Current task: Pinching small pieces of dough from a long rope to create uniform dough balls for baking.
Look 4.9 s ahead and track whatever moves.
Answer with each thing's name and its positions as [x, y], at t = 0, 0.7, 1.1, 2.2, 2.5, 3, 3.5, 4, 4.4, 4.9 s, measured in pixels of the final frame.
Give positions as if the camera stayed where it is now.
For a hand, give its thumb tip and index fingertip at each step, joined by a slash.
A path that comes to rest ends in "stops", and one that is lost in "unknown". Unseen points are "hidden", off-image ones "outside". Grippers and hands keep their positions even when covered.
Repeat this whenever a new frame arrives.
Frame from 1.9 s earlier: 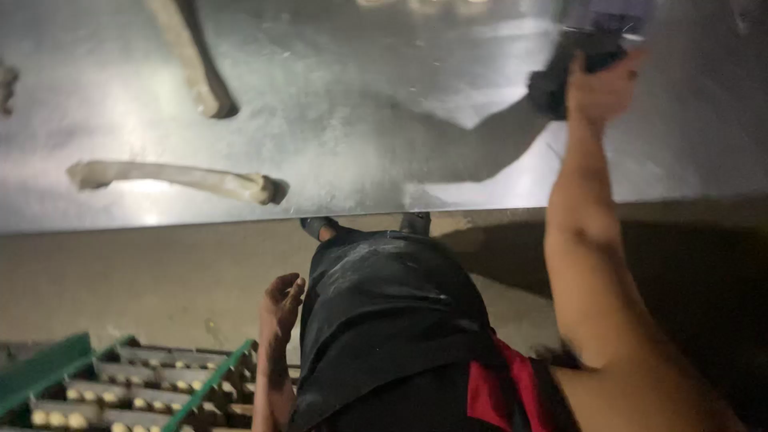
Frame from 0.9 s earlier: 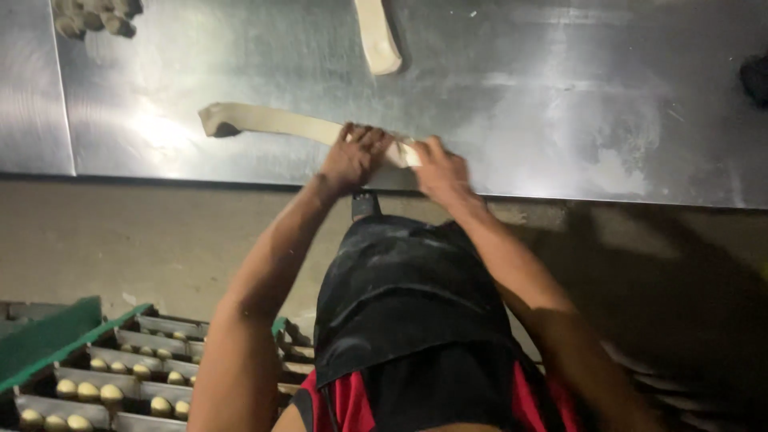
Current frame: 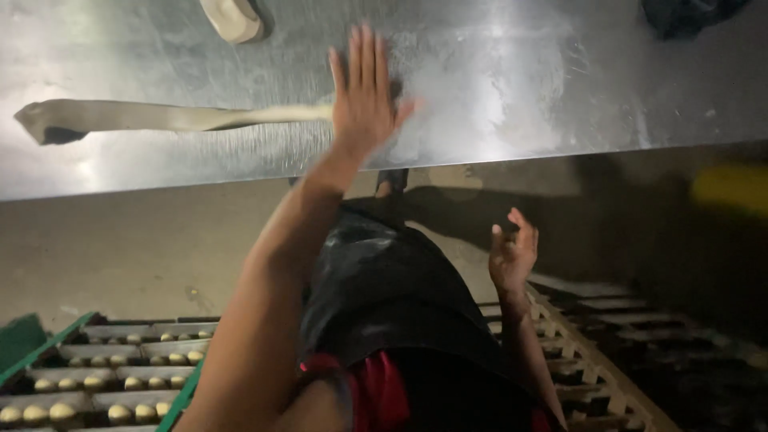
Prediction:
long dough rope: [204, 119] [284, 116] [260, 128] [299, 128] [269, 116] [271, 110] [277, 107] [282, 104] [306, 85] [369, 79]
left hand: [421, 98]/[384, 42] [482, 146]/[442, 97] [371, 172]/[330, 130] [223, 164]/[196, 133] [276, 131]/[227, 91] [249, 155]/[193, 117] unknown
right hand: [497, 227]/[513, 211] [502, 198]/[514, 179] [423, 164]/[425, 136] [341, 146]/[334, 118] [320, 170]/[315, 148] [316, 170]/[309, 154] [326, 179]/[321, 167] [325, 196]/[325, 183] [376, 192]/[381, 181] [513, 115]/[525, 82]

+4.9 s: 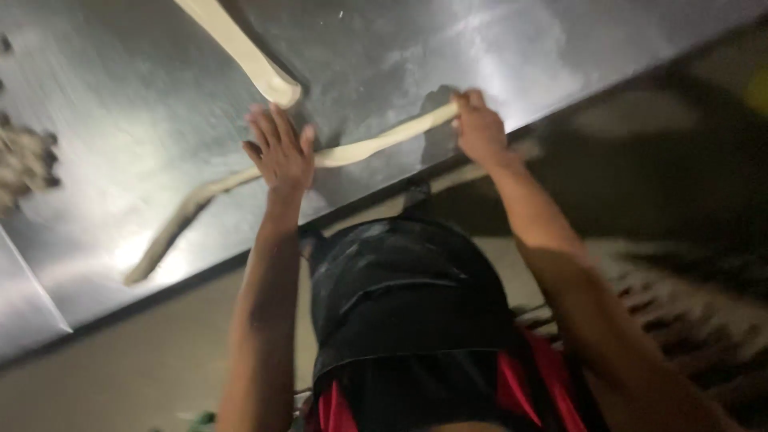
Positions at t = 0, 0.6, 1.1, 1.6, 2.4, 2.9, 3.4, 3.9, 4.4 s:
long dough rope: [314, 160] [258, 209] [254, 208] [252, 211] [246, 202] [259, 204] [265, 200] [263, 198] [248, 196]
small dough ball: hidden hidden hidden hidden [403, 207] [395, 30] stops
left hand: [307, 135]/[267, 115] [417, 144]/[404, 142] [414, 149]/[407, 127] [417, 153]/[415, 137] [365, 113]/[356, 119] [407, 133]/[402, 130] [420, 144]/[420, 141] [410, 124]/[408, 121] [357, 123]/[355, 113]
right hand: [465, 127]/[462, 95] [445, 126]/[450, 106] [414, 139]/[413, 116] [407, 138]/[406, 118] [382, 174]/[382, 182] [416, 121]/[411, 107] [420, 113]/[421, 109] [408, 100]/[409, 99] [375, 173]/[380, 174]

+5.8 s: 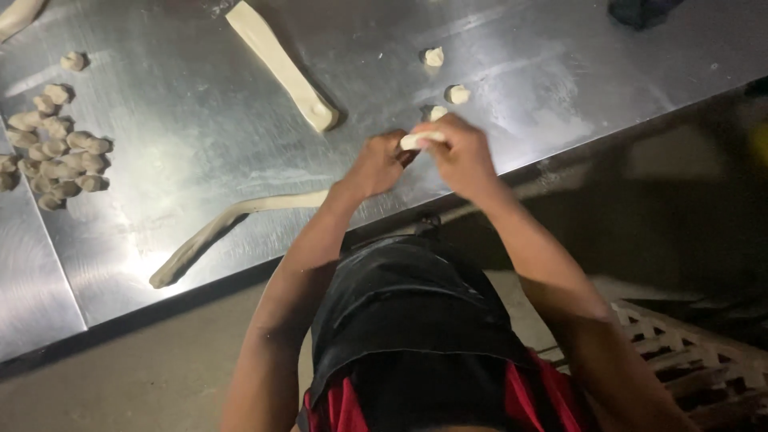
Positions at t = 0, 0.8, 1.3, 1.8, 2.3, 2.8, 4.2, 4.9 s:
long dough rope: [282, 202] [282, 198] [270, 211] [275, 203] [280, 199] [278, 212] [253, 231] [254, 226]
small dough ball: hidden hidden hidden hidden hidden [363, 237] [361, 150] [361, 150]
left hand: [419, 153]/[413, 138] [418, 164]/[413, 165] [383, 145]/[382, 123] [402, 190]/[402, 184] [402, 176]/[401, 174] [365, 168]/[366, 159] [352, 203]/[352, 200] [346, 190]/[348, 186]
right hand: [418, 142]/[420, 130] [430, 131]/[435, 140] [382, 162]/[386, 137] [403, 169]/[405, 167] [401, 156]/[407, 149] [370, 217]/[367, 212] [354, 189]/[358, 184] [350, 216]/[348, 219]

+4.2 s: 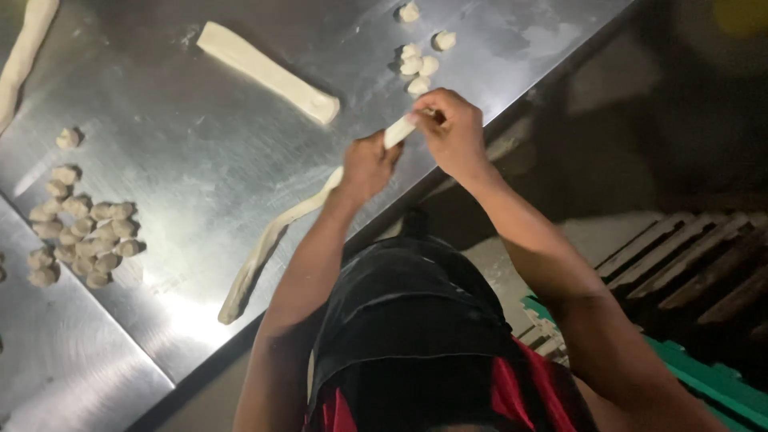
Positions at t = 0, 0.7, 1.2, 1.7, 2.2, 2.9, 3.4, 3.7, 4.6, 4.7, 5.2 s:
long dough rope: [310, 204] [302, 207] [296, 220] [294, 225] [262, 233] [306, 208] [254, 275] [269, 257] [251, 271] [273, 249] [250, 265]
small dough ball: hidden [399, 167] [385, 98] stops
left hand: [398, 149]/[396, 147] [384, 142]/[383, 140] [387, 153]/[384, 142] [400, 158]/[394, 154] [341, 143]/[335, 136] [435, 83]/[429, 75] [354, 143]/[349, 119] [377, 157]/[374, 145] [359, 159]/[349, 132] [362, 164]/[358, 156] [334, 154]/[331, 148]
right hand: [404, 125]/[407, 119] [403, 160]/[400, 165] [414, 122]/[413, 116] [393, 129]/[393, 120] [364, 210]/[354, 206] [440, 33]/[440, 41] [372, 164]/[366, 151] [378, 136]/[380, 122] [366, 154]/[363, 144] [372, 141]/[370, 131] [351, 194]/[346, 194]

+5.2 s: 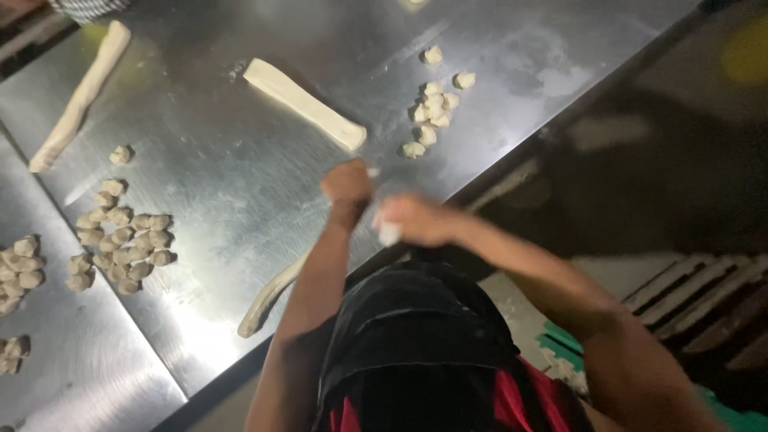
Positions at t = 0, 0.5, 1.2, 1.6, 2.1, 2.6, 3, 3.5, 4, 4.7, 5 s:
long dough rope: [283, 278] [283, 285] [305, 278] [358, 229] [364, 248] [280, 301] [278, 291] [275, 300] [299, 245] [289, 272] [295, 269]
left hand: [365, 178]/[362, 173] [361, 201]/[359, 197] [403, 163]/[397, 159] [371, 155]/[351, 138] [400, 184]/[397, 164] [410, 183]/[404, 178] [379, 174]/[381, 173] [370, 200]/[363, 182] [385, 172]/[381, 169] [370, 193]/[367, 163] [377, 190]/[369, 185]
right hand: [382, 210]/[377, 211] [360, 182]/[354, 170] [405, 137]/[410, 144] [383, 201]/[379, 198] [406, 181]/[404, 167] [407, 165]/[404, 150] [396, 189]/[392, 195] [383, 185]/[382, 173] [380, 148]/[379, 141] [382, 192]/[378, 183] [368, 183]/[364, 165]

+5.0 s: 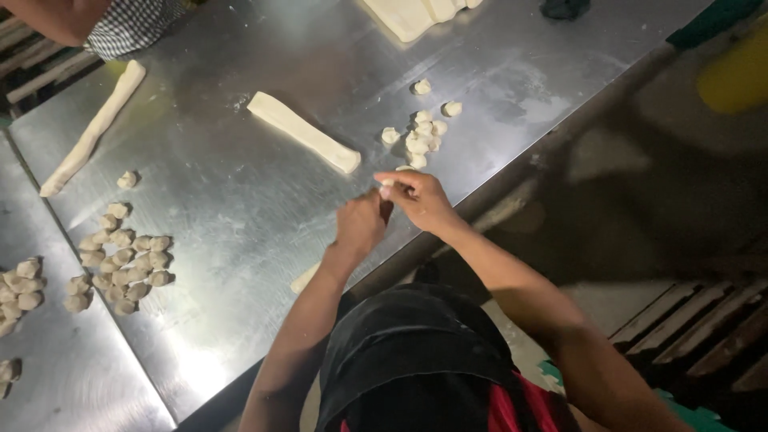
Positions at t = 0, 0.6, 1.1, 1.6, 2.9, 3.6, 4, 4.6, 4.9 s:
long dough rope: [306, 278] [334, 240] [360, 224] [332, 249] [344, 244] hidden hidden [350, 218] [390, 184]
left hand: [387, 202]/[379, 199] [398, 194]/[386, 189] [359, 179]/[358, 171] [401, 196]/[395, 194] [401, 201]/[396, 198] [371, 196]/[377, 174] [393, 196]/[389, 193] [351, 178]/[347, 175] [395, 190]/[392, 162]
right hand: [381, 195]/[377, 177] [394, 166]/[397, 170] [382, 226]/[379, 217] [401, 177]/[399, 165] [400, 174]/[403, 176] [388, 196]/[383, 177] [389, 172]/[389, 173] [382, 232]/[378, 226] [400, 180]/[393, 168]

